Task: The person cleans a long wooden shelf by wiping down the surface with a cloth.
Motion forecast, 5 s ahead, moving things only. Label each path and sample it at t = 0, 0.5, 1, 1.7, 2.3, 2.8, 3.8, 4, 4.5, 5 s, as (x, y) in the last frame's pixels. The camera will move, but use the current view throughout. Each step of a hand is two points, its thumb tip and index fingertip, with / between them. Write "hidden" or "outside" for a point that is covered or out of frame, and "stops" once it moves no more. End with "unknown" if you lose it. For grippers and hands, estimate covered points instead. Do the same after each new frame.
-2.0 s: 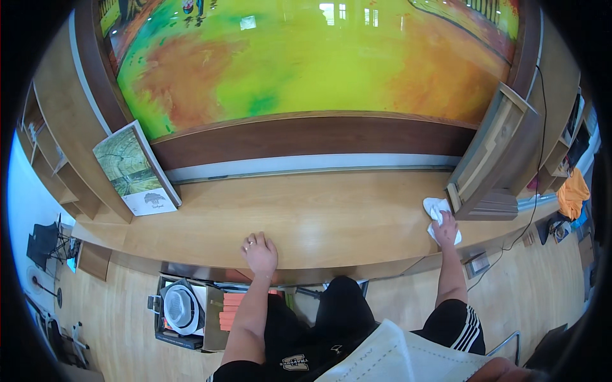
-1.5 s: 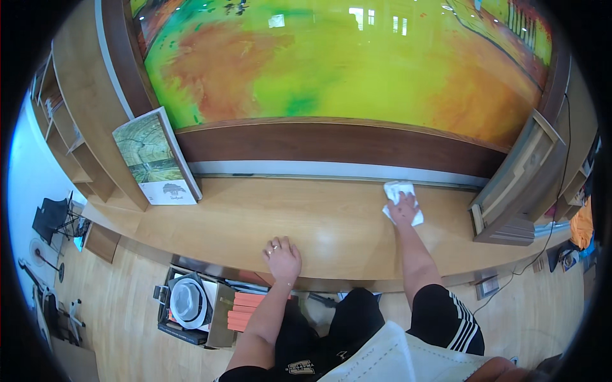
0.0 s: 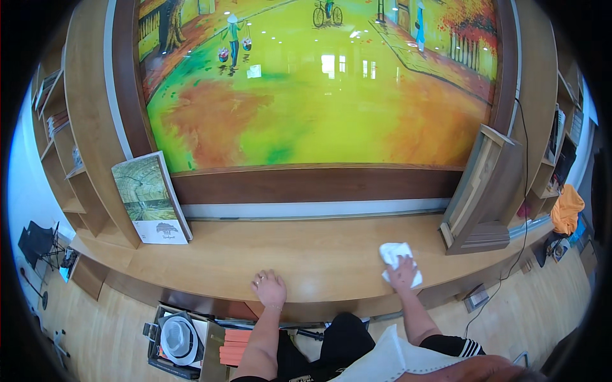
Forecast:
white cleaning cloth: (401, 264) (333, 281) (392, 266) stops
right hand: (389, 268)/(400, 257) (327, 292)/(331, 276) (382, 274)/(389, 261) (382, 272)/(390, 261) unknown

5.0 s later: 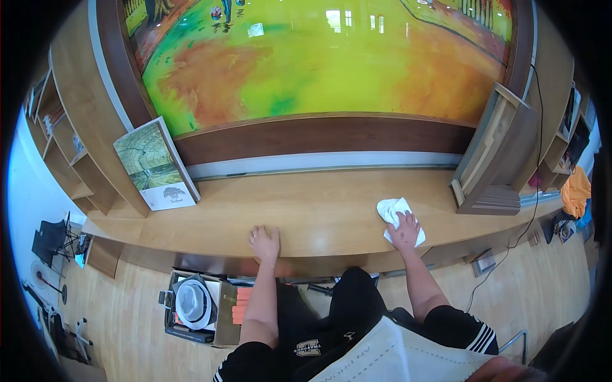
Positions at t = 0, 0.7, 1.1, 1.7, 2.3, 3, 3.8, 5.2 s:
white cleaning cloth: (400, 220) (318, 240) (421, 225) (458, 227) (383, 225) (357, 231) (358, 211) (381, 209)
right hand: (388, 225)/(397, 212) (315, 251)/(315, 234) (412, 233)/(418, 219) (452, 226)/(461, 220) (372, 232)/(381, 218) (349, 242)/(353, 225) (345, 220)/(354, 206) (369, 213)/(381, 201)

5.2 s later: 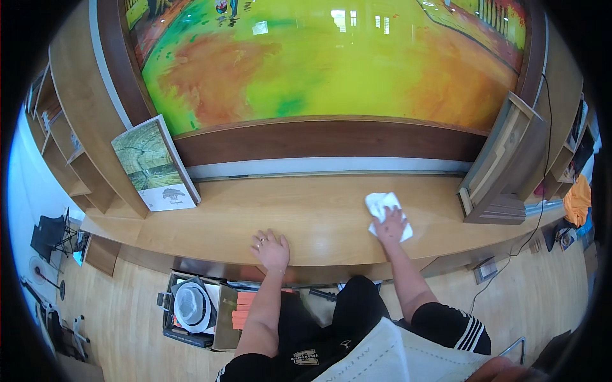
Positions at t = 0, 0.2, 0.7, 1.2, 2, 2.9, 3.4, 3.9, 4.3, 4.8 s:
white cleaning cloth: (387, 216) (349, 217) (330, 244) (437, 224) (310, 238) (439, 207) (320, 206) (342, 225) (441, 224) (453, 223)
right hand: (375, 220)/(387, 207) (336, 226)/(345, 211) (325, 258)/(326, 238) (425, 227)/(435, 215) (303, 248)/(306, 231) (427, 207)/(439, 199) (310, 216)/(317, 200) (336, 237)/(338, 219) (430, 228)/(439, 216) (445, 222)/(455, 214)

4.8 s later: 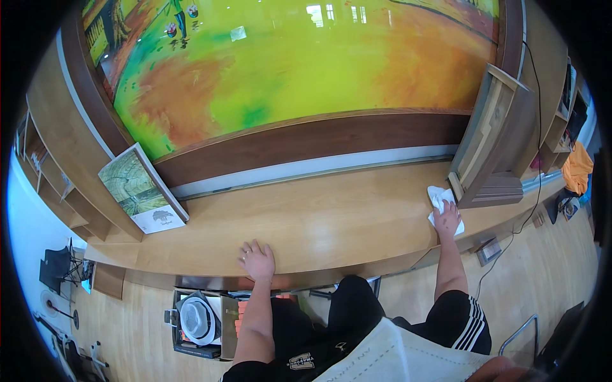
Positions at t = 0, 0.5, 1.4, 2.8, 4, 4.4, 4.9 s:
white cleaning cloth: (445, 209) (438, 209) (299, 252) (318, 227) (347, 234) (324, 232) (212, 252)
left hand: (266, 246)/(252, 241) (266, 246)/(253, 241) (268, 245)/(255, 240) (268, 246)/(254, 241) (367, 245)/(348, 222) (339, 243)/(330, 225) (226, 251)/(210, 244)
right hand: (435, 210)/(445, 200) (426, 210)/(437, 201) (291, 266)/(290, 247) (307, 238)/(314, 220) (391, 225)/(402, 213) stops

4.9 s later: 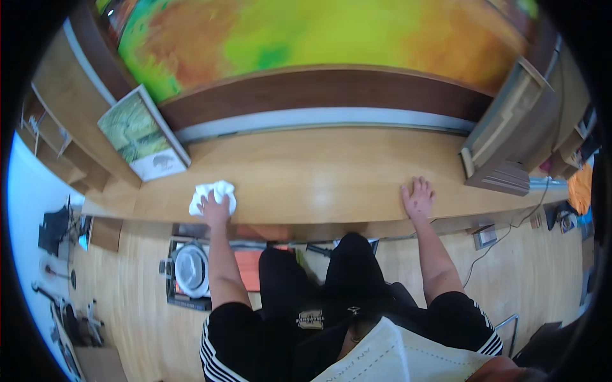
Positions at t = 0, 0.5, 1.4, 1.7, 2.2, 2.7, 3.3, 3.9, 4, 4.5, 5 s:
white cleaning cloth: (213, 199) (300, 180) (287, 145) (237, 150) (192, 189) (203, 196) (357, 169) (307, 192) (280, 193) (204, 197) (250, 191)
left hand: (228, 197)/(213, 190) (317, 186)/(303, 171) (302, 146)/(293, 135) (252, 147)/(240, 140) (203, 182)/(190, 181) (217, 191)/(202, 188) (371, 182)/(360, 162) (324, 204)/(316, 185) (298, 201)/(287, 184) (221, 194)/(205, 189) (270, 192)/(251, 181)

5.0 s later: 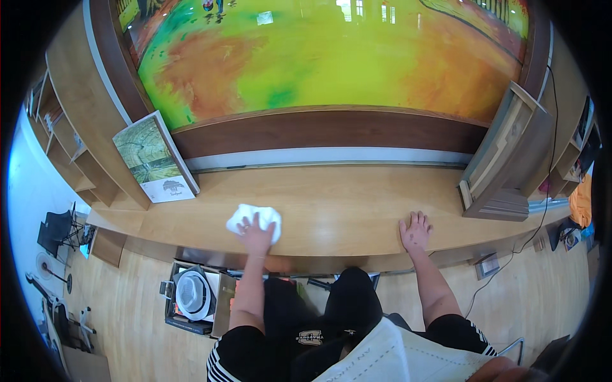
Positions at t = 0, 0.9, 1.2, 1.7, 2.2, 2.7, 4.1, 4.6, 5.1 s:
white cleaning cloth: (254, 223) (318, 218) (237, 222) (224, 220) (302, 222) (311, 231) (286, 224) (353, 234) (249, 227)
left hand: (274, 225)/(256, 214) (336, 229)/(324, 211) (253, 224)/(236, 214) (239, 220)/(221, 215) (322, 230)/(306, 213) (328, 243)/(314, 223) (305, 229)/(287, 215) (366, 247)/(356, 225) (266, 231)/(250, 218)

